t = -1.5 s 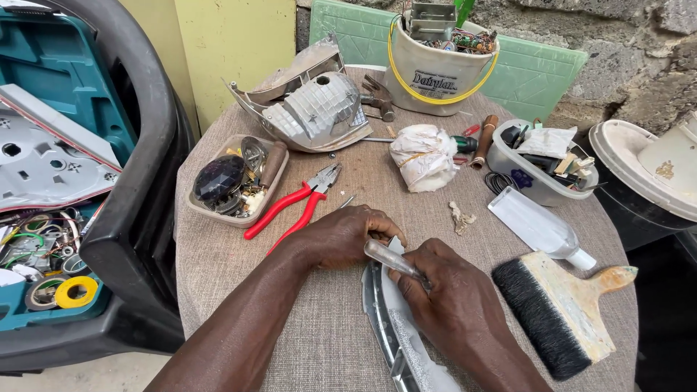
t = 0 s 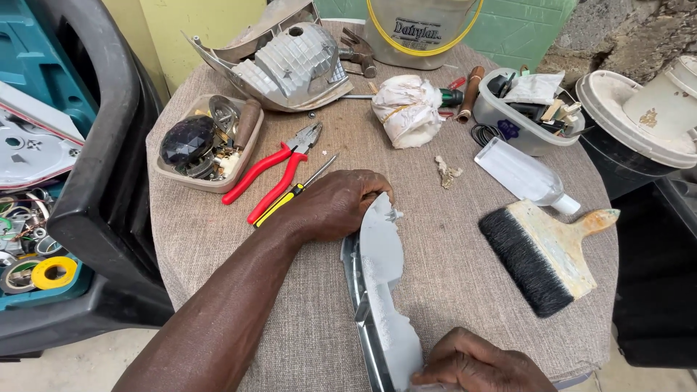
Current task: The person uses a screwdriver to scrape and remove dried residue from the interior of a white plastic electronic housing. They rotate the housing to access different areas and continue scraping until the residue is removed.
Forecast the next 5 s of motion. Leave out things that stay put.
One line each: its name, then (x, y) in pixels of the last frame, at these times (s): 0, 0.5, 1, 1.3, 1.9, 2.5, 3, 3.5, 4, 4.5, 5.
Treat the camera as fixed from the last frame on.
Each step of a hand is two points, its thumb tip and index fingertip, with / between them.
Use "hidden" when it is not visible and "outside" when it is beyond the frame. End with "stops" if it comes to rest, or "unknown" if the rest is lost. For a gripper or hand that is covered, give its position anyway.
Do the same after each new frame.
white and chrome plastic housing: (381, 296) (374, 301) (374, 304) (399, 253) (430, 260) (427, 267) (421, 265) (420, 268) (419, 268) (416, 262) (418, 268)
clear-handled screwdriver: hidden (418, 328) (380, 298) (542, 306) (553, 284) (529, 268) (513, 260) (509, 234) (505, 263) (459, 252) (464, 265)
small crumpled dirty rag scrap: hidden hidden hidden (496, 318) (514, 300) (503, 282) (501, 276) (483, 266) (488, 274) hidden hidden
left hand: (375, 202)/(383, 214) (375, 197)/(378, 208) (375, 196)/(387, 203) (355, 171)/(364, 177) (386, 195)/(396, 169) (427, 218)/(413, 208) (423, 216)/(405, 209) (424, 217)/(407, 208) (423, 218)/(406, 206) (420, 214)/(406, 203) (426, 210)/(408, 206)

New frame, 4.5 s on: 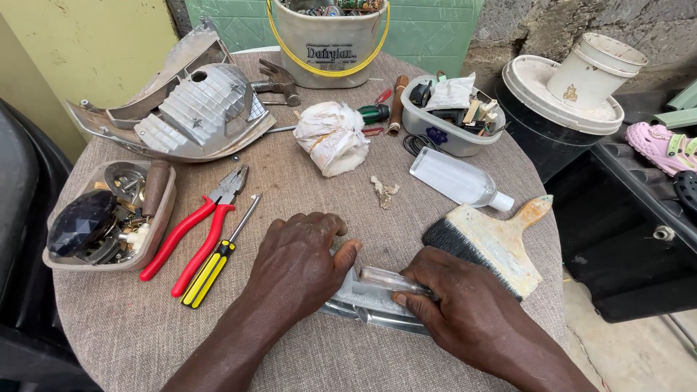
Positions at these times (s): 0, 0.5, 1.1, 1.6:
white and chrome plastic housing: (357, 298) (360, 304) (368, 302) (373, 297)
clear-handled screwdriver: (394, 282) (402, 294) (463, 309) (392, 334)
left hand: (353, 248)/(340, 237) (357, 244)/(341, 240) (360, 245)/(344, 245) (365, 241)/(342, 244)
right hand: (400, 299)/(398, 293) (412, 308)/(405, 293) (449, 321)/(461, 338) (397, 343)/(384, 320)

